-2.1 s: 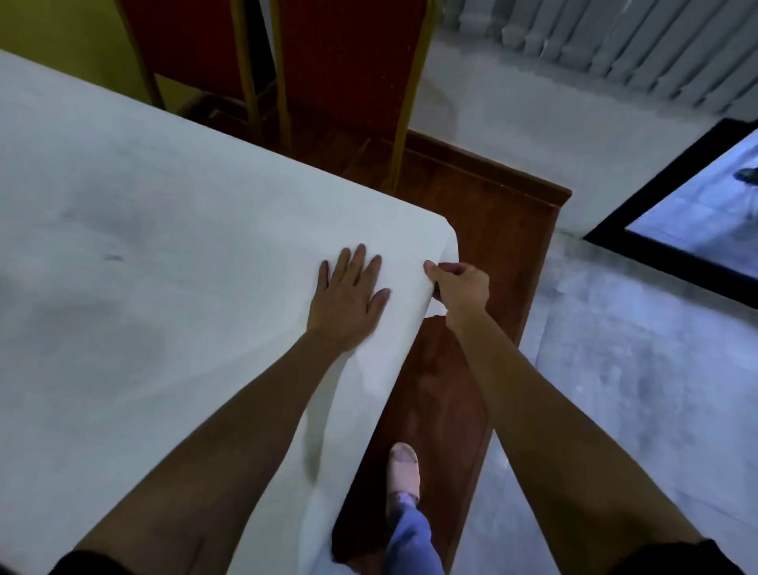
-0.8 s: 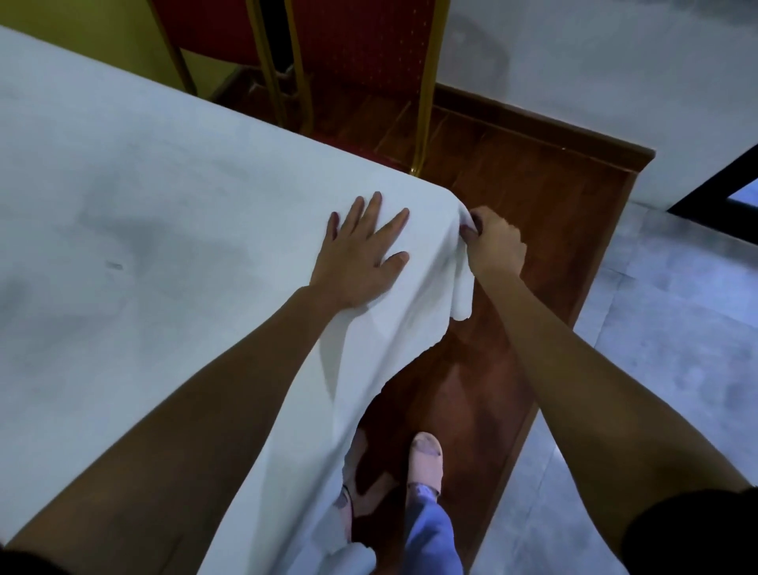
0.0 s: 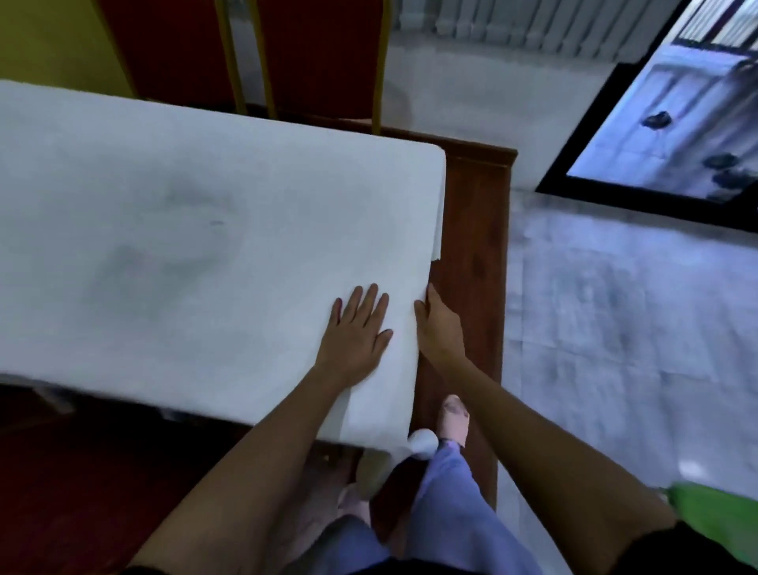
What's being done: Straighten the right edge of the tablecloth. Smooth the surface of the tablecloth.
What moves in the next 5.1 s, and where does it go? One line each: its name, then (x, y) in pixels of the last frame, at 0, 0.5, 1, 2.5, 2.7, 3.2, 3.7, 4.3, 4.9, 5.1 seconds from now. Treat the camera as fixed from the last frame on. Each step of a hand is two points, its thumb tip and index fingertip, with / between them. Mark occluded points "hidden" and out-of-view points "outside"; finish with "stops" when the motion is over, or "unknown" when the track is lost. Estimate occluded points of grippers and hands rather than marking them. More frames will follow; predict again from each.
white tablecloth: (184, 249) (189, 248) (152, 262) (166, 238) stops
left hand: (388, 330)/(380, 298) (387, 388)/(378, 345) (378, 445)/(373, 399) (147, 352)/(152, 310) (179, 364)/(200, 325) outside outside (58, 193)/(72, 178) (119, 183)/(138, 166) (196, 201)/(213, 179)
right hand: (420, 301)/(425, 284) (403, 447)/(409, 449) (433, 492)/(432, 456) (250, 344)/(279, 312) (312, 358)/(346, 333) (109, 266)/(133, 241) (41, 249)/(61, 222) (201, 211)/(233, 201) (235, 163)/(257, 149) (307, 196)/(332, 184)

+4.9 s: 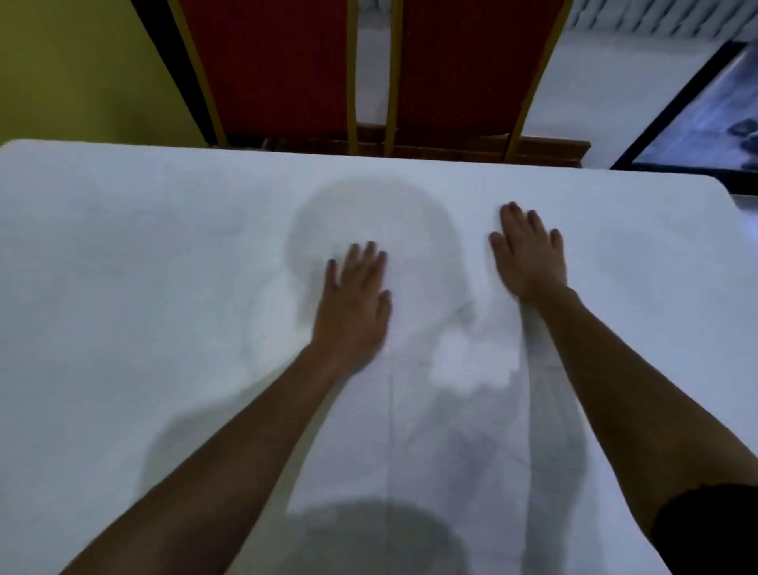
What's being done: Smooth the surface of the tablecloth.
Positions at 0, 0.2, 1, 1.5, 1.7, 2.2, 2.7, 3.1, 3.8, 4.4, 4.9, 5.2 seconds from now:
left hand: (385, 293)/(378, 257) (489, 302)/(486, 263) (530, 297)/(538, 265) (299, 238)/(291, 208) (300, 257)/(286, 228) (46, 394)/(37, 356) (75, 331)/(76, 296) (8, 279)/outside (109, 393)/(118, 356) (460, 435)/(447, 371) (532, 345)/(509, 299) (512, 332)/(494, 303)
right hand: (496, 234)/(507, 209) (615, 271)/(633, 248) (704, 351)/(726, 339) (393, 238)/(388, 206) (476, 208)/(481, 182) (224, 288)/(227, 250) (245, 232)/(250, 203) (82, 249)/(76, 216) (199, 384)/(215, 330) (549, 423)/(566, 377) outside (583, 319)/(587, 280)

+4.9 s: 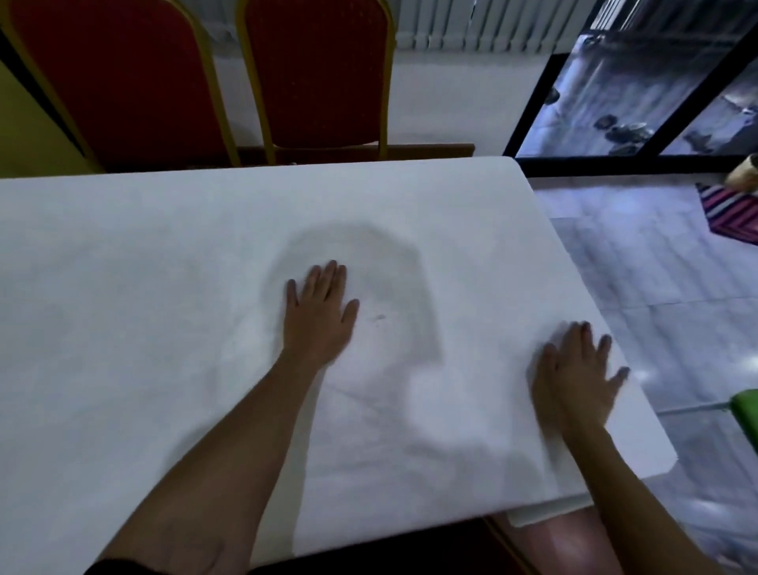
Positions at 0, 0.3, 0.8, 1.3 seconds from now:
left hand: (355, 302)/(341, 270) (340, 295)/(330, 275) (353, 230)/(346, 202) (325, 233)/(307, 205)
right hand: (553, 347)/(576, 329) (400, 277)/(404, 246) (471, 225)/(478, 211) (448, 198)/(455, 179)

